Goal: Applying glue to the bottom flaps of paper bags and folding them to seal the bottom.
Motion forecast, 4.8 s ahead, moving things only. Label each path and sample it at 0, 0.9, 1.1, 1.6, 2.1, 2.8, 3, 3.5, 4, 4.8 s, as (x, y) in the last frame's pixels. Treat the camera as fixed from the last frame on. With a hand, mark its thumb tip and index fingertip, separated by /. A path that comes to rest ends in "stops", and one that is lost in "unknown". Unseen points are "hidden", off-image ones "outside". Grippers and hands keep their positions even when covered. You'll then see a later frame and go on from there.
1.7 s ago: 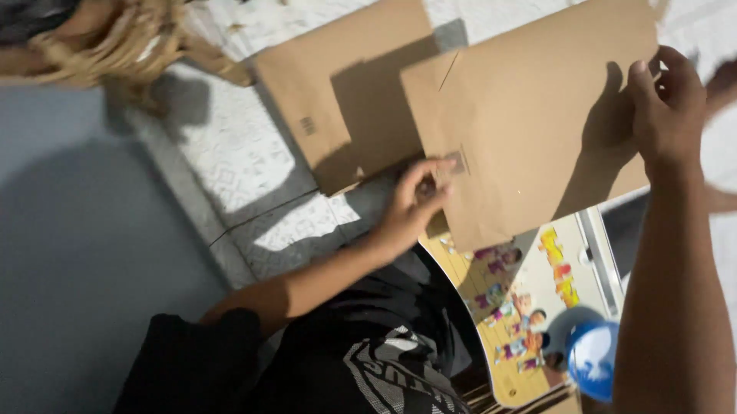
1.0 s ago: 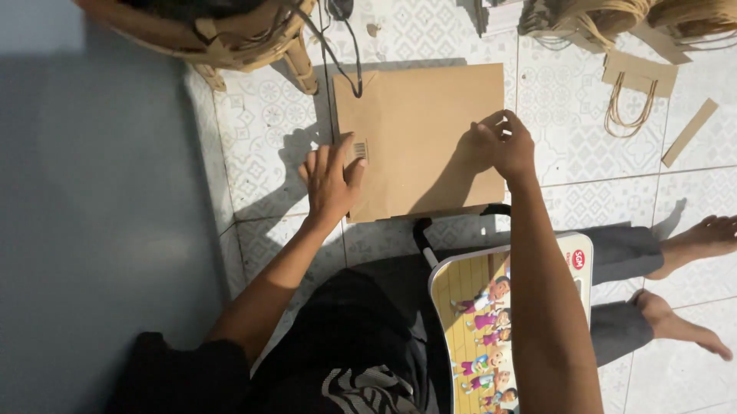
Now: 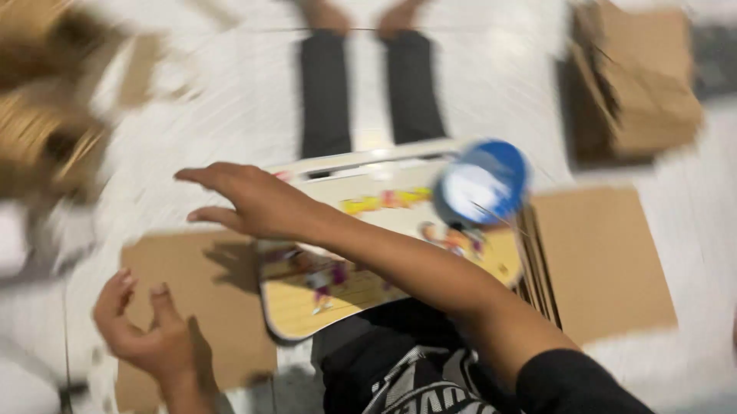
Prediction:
brown paper bag: (601, 262) (614, 234) (608, 237) outside (533, 122) (346, 152) (341, 137) (361, 141) (353, 146) (350, 156)
left hand: (158, 290)/(132, 281) (548, 184)/(534, 176) (541, 185)/(536, 180) (660, 160)/(688, 147) (420, 195)/(435, 202) (323, 243)/(326, 237) (329, 249)/(326, 228) (295, 214)/(294, 206) (290, 235)/(283, 206) (305, 236)/(300, 218)
right hand: (198, 218)/(182, 177) (613, 292)/(616, 298) (598, 292)/(601, 299) (623, 284)/(626, 283) (648, 165)/(542, 132) (422, 187)/(422, 156) (408, 187)/(413, 159) (399, 206)/(403, 202) (402, 217)/(405, 200) (394, 223)/(395, 194)

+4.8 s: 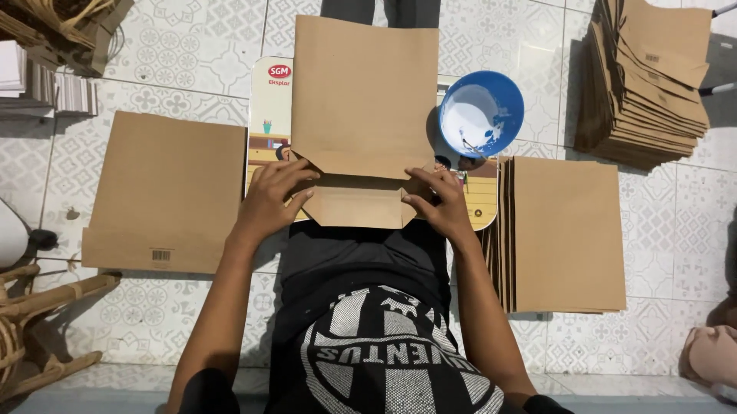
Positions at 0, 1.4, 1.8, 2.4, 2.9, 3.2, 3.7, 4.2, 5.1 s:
thin glue brush: hidden hidden hidden hidden hidden (492, 163) (493, 161) (492, 159) (506, 148)
left hand: (316, 192)/(315, 176) (331, 209)/(332, 171) (332, 208)/(332, 172) (336, 205)/(332, 173) stops
right hand: (402, 198)/(408, 170) (390, 213)/(419, 149) (390, 214)/(417, 150) (391, 215)/(417, 152) (426, 183)/(434, 172) (492, 161)/(530, 155) (504, 165)/(506, 157) (514, 170)/(515, 164) (521, 146)/(524, 146)

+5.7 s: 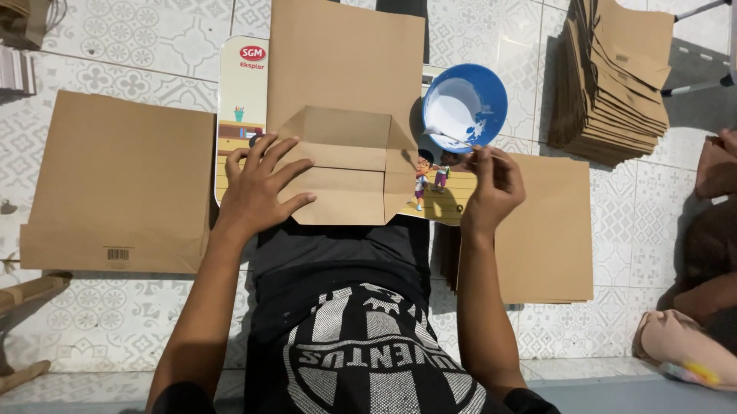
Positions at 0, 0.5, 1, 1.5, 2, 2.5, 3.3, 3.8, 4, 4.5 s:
thin glue brush: (456, 143) (421, 147) (414, 140) (418, 145) (426, 154) (414, 130) (420, 148) (419, 151) (426, 156) (334, 149)
left hand: (317, 195)/(311, 163) (316, 195)/(310, 164) (314, 193)/(308, 162) (316, 194)/(310, 163) (315, 189)/(307, 158) (314, 187)/(306, 158) (315, 191)/(306, 161) (315, 189)/(306, 160) (309, 183)/(304, 158) (287, 158)/(271, 140)
right hand: (485, 150)/(488, 151) (441, 156)/(442, 151) (431, 149)/(433, 143) (437, 158)/(440, 152) (443, 166)/(447, 164) (423, 133)/(424, 128) (426, 149)/(427, 145) (428, 156)/(428, 153) (438, 167)/(443, 163) (350, 162)/(359, 161)

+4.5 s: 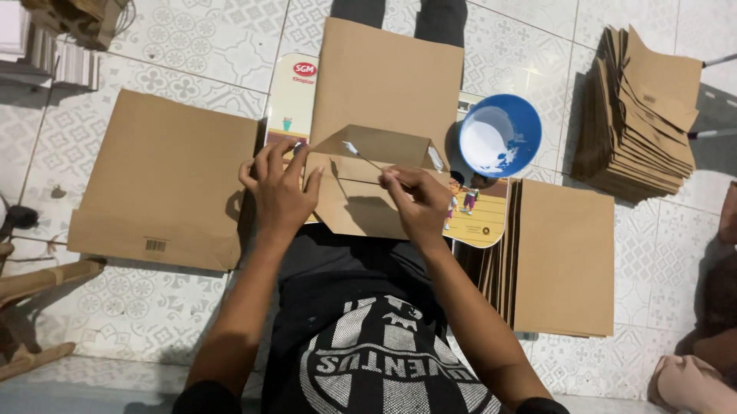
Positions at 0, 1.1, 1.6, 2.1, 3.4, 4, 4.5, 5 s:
thin glue brush: (368, 162) (337, 160) (337, 160) (360, 144) (354, 152) (353, 152) (356, 155) (442, 156)
left hand: (321, 168)/(309, 150) (326, 169)/(300, 138) stops
right hand: (383, 175)/(392, 175) (342, 171)/(351, 177) (341, 171)/(350, 183) (366, 153)/(371, 165) (360, 165)/(366, 176) (357, 166)/(367, 176) (363, 169)/(368, 178) (455, 170)/(458, 175)

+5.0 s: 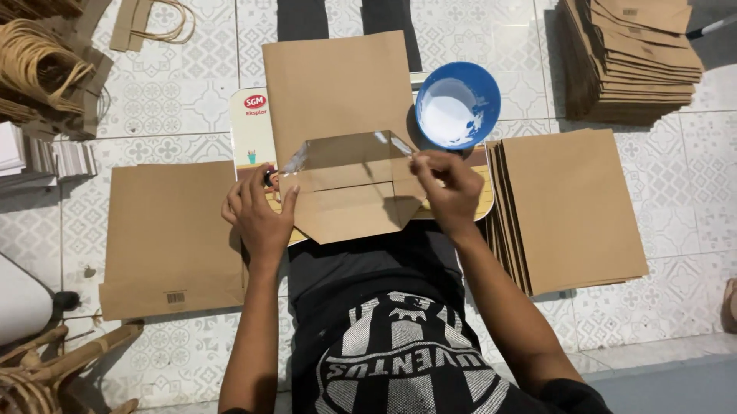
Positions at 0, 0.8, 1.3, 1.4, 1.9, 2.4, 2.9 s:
thin glue brush: (397, 148) (409, 150) (408, 148) (405, 144) (437, 165) (416, 156) (475, 131)
right hand: (415, 158)/(419, 162) (417, 155)/(421, 161) (413, 149)/(415, 154) (410, 147)/(413, 156) (444, 175)/(446, 182) (419, 158)/(423, 168) (487, 139)/(491, 145)

